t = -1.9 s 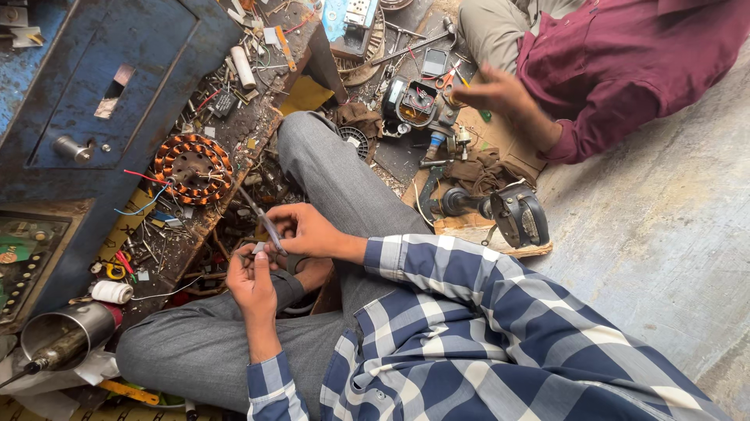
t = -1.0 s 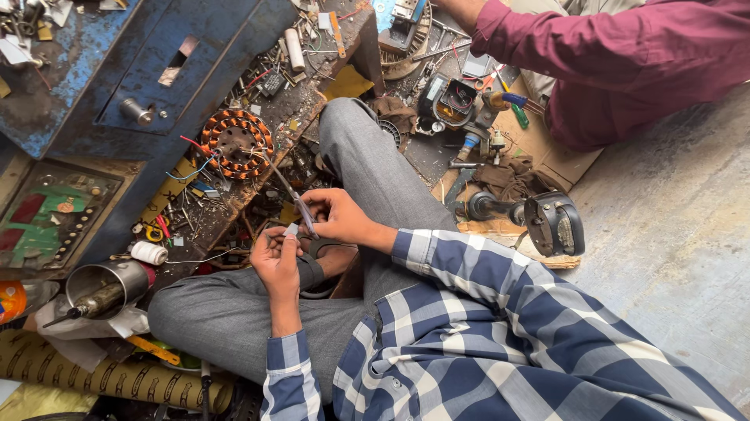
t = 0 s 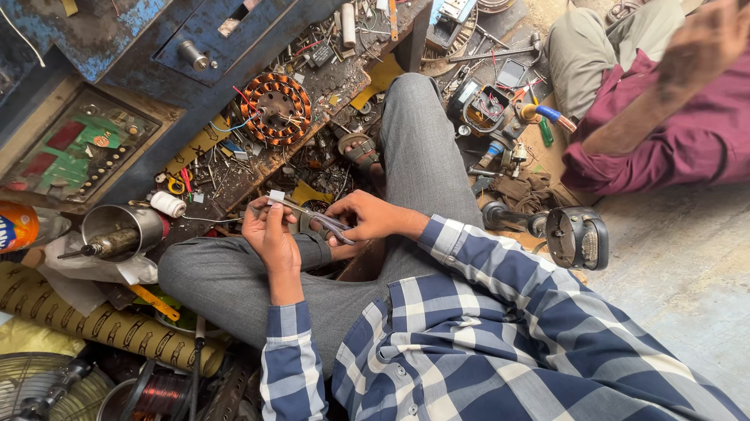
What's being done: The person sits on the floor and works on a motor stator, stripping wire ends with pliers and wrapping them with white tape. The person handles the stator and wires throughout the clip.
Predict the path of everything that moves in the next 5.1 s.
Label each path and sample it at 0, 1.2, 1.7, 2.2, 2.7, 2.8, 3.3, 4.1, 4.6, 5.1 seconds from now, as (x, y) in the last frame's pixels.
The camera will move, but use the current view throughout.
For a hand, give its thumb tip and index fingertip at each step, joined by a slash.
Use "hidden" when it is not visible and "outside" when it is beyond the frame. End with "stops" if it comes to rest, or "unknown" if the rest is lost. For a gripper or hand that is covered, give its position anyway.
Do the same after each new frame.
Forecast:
scissors with dark handles: (312, 215) (332, 217) (332, 214) (329, 212) (333, 214) (331, 212) (325, 212) (321, 215) (322, 213) (323, 209)
small white insulation paper piece: (277, 196) (279, 200) (279, 199) (279, 200) (284, 200) (283, 199) (287, 199) (286, 199) (293, 198) (297, 194)
left hand: (276, 205)/(270, 198) (280, 207)/(277, 203) (281, 204)/(278, 202) (281, 206)/(278, 203) (284, 204)/(280, 201) (285, 204)/(280, 201) (289, 204)/(274, 199) (287, 206)/(273, 202) (293, 204)/(279, 201) (298, 202)/(284, 199)
right hand: (343, 239)/(326, 223) (351, 241)/(343, 231) (352, 237)/(342, 227) (351, 236)/(346, 226) (355, 236)/(351, 228) (354, 236)/(350, 228) (345, 238)/(349, 228) stops

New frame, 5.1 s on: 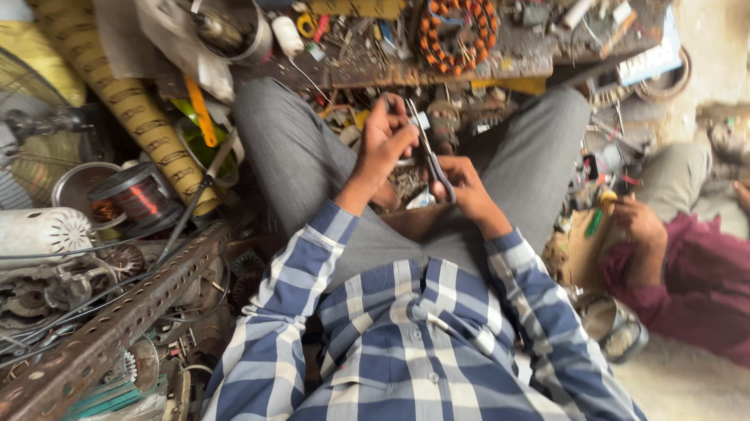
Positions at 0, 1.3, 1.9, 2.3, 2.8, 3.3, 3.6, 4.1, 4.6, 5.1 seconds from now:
scissors with dark handles: (429, 153) (428, 154) (430, 157) (432, 160) (431, 160) (431, 158) (430, 157) (435, 154) (395, 171) (447, 170)
small white insulation paper piece: (420, 120) (418, 122) (415, 123) (415, 124) (416, 124) (413, 124) (412, 123) (420, 121) (370, 128) (427, 141)
left hand: (414, 129)/(403, 114) (415, 128)/(403, 114) (413, 127)/(404, 112) (412, 127)/(406, 112) (413, 127)/(404, 113) (412, 127)/(404, 113) (411, 126)/(401, 113) (411, 121)/(415, 128) (371, 141)/(374, 143) (416, 141)/(415, 133)
right hand: (432, 190)/(426, 181) (432, 190)/(429, 184) (437, 194)/(430, 186) (436, 193)/(429, 187) (438, 195)/(430, 187) (437, 194)/(434, 188) (434, 195)/(435, 188) (445, 193)/(437, 188) (406, 203)/(396, 186) (452, 201)/(441, 191)

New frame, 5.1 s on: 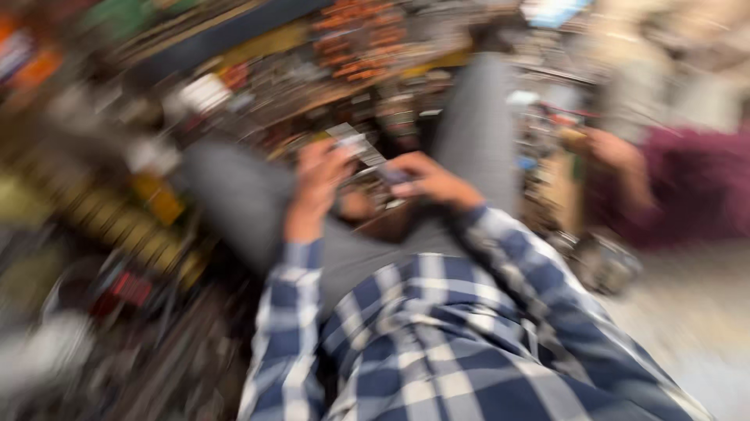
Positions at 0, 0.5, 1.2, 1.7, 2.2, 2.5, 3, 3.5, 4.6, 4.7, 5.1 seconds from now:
scissors with dark handles: (380, 165) (371, 162) (367, 155) (366, 157) (363, 157) (365, 155) (360, 156) (366, 166) (381, 157) (403, 149) (462, 73)
small white insulation paper piece: (350, 144) (346, 138) (337, 131) (342, 132) (344, 134) (345, 130) (336, 122) (331, 133) (316, 127) (308, 136) (327, 162)
left hand: (338, 149)/(338, 141) (343, 141)/(351, 152) (336, 137)/(347, 145) (341, 137)/(354, 141) (344, 139)/(355, 144) (345, 136)/(353, 140) (338, 131)/(346, 140) (330, 137)/(339, 150) (314, 132)/(323, 132) (308, 140)/(317, 136) (323, 165)/(332, 171)
right hand: (394, 193)/(383, 185) (395, 187)/(387, 189) (383, 192)/(379, 183) (381, 191)/(377, 184) (379, 191)/(377, 185) (379, 188)/(375, 182) (375, 190)/(372, 184) (391, 195)/(379, 193) (386, 191)/(382, 165) (416, 168)/(418, 140) (475, 101)/(482, 79)

